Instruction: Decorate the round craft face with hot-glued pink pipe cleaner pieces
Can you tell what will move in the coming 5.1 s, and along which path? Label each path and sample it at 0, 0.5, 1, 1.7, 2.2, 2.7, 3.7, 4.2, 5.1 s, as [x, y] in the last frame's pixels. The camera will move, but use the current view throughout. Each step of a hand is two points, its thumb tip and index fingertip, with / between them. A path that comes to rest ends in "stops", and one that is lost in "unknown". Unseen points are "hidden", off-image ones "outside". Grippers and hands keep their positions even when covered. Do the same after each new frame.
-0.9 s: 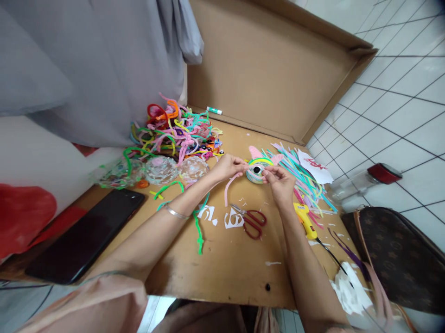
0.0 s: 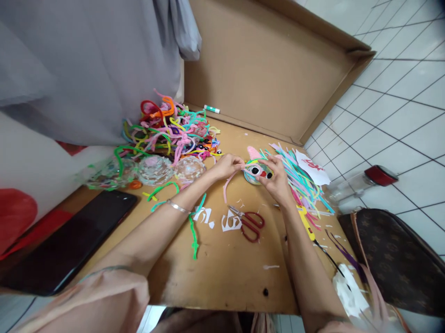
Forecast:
pink pipe cleaner: [232, 176] [233, 175] [237, 170] [238, 167] [239, 167] [240, 168] [242, 166] [249, 169] [252, 170]
left hand: [243, 167]/[242, 172] [243, 166]/[243, 170] [244, 165]/[245, 168] [246, 164]/[246, 168] [247, 168]/[248, 167] [247, 168]/[249, 168] [248, 167]/[248, 168] [255, 169]/[259, 168] [257, 170]/[259, 173]
right hand: [255, 175]/[257, 161] [257, 174]/[255, 165] [257, 173]/[255, 166] [258, 173]/[257, 166] [259, 173]/[257, 166] [259, 173]/[257, 166] [257, 175]/[263, 161] [270, 166]/[269, 172] [271, 167]/[269, 172]

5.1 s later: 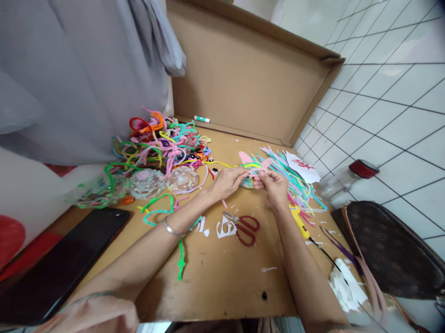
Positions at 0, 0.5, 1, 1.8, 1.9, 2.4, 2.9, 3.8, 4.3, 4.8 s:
pink pipe cleaner: [242, 175] [241, 175] [240, 173] [234, 173] stops
left hand: [247, 175]/[250, 177] [245, 172]/[247, 174] [247, 172]/[246, 175] [238, 172]/[236, 179] [238, 172]/[236, 179] [237, 172]/[235, 180] [238, 172]/[239, 176] stops
right hand: [258, 170]/[259, 175] [258, 171]/[258, 176] [257, 172]/[257, 176] [249, 178]/[249, 168] stops

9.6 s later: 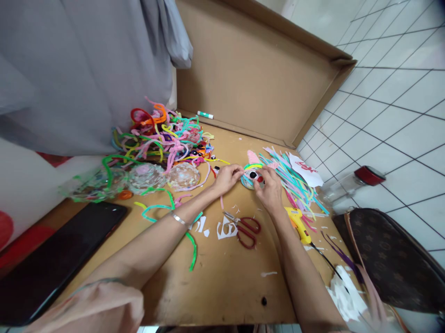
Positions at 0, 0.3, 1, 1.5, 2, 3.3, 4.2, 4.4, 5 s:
pink pipe cleaner: [238, 172] [237, 172] [237, 172] [238, 171] [223, 176] [208, 178] [218, 201] [217, 201] [217, 205]
red-handled scissors: [243, 228] [243, 228] [243, 228] [243, 228] [243, 228] [240, 213] [232, 220] stops
left hand: [243, 173]/[244, 175] [242, 172]/[245, 174] [241, 173]/[245, 174] [242, 172]/[246, 172] [232, 168]/[233, 171] [207, 184]/[207, 188] [216, 205]/[216, 207] [217, 201]/[213, 197] [219, 212]/[222, 195]
right hand: [255, 179]/[254, 172] [255, 179]/[254, 172] [255, 179]/[255, 172] [255, 181]/[257, 167] [258, 204]/[253, 205] [228, 216]/[232, 205] [217, 224]/[220, 217] [218, 223]/[220, 215] [215, 225]/[217, 219]

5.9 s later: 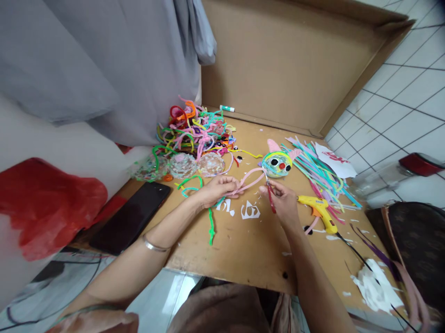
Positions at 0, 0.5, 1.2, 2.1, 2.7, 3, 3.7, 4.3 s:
pink pipe cleaner: [245, 183] [244, 182] [246, 183] [238, 193] [231, 196] [245, 190] [247, 188] [245, 186]
red-handled scissors: [270, 191] [270, 191] [272, 189] [263, 191] [257, 195] [271, 189] stops
left hand: [243, 188]/[241, 190] [240, 188]/[235, 190] [238, 194]/[236, 196] [236, 197]/[244, 178] [245, 193]/[245, 199] [246, 196]/[247, 198] [243, 197]/[242, 200] [241, 198]/[240, 198]
right hand: [259, 186]/[261, 187] [262, 187]/[265, 183] [266, 185]/[271, 182] [259, 190]/[263, 187] [260, 192]/[260, 188] [271, 188]/[273, 181] stops

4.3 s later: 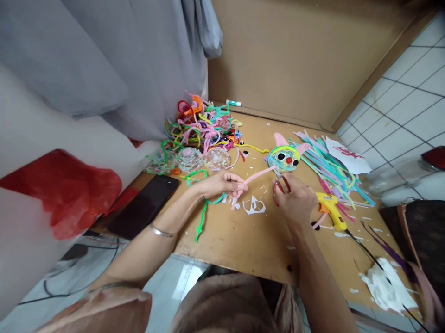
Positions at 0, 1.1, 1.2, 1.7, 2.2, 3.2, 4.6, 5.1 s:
pink pipe cleaner: [250, 179] [239, 159] [240, 162] [251, 175] [250, 177] [251, 171] [266, 187] [278, 183]
red-handled scissors: [280, 184] [271, 200] [263, 204] [261, 207] [258, 210] [244, 220] stops
left hand: [247, 191]/[245, 192] [243, 170]/[241, 171] [245, 172]/[244, 173] [252, 186]/[253, 188] [251, 189]/[251, 192] [252, 181]/[247, 182] [244, 185]/[248, 180] [275, 186]/[269, 195]
right hand: [277, 182]/[279, 176] [260, 200]/[260, 201] [258, 211]/[254, 212] [256, 216]/[249, 214] [253, 218]/[249, 216] [246, 211]/[245, 220] [286, 175]/[278, 179] [280, 178]/[277, 180]

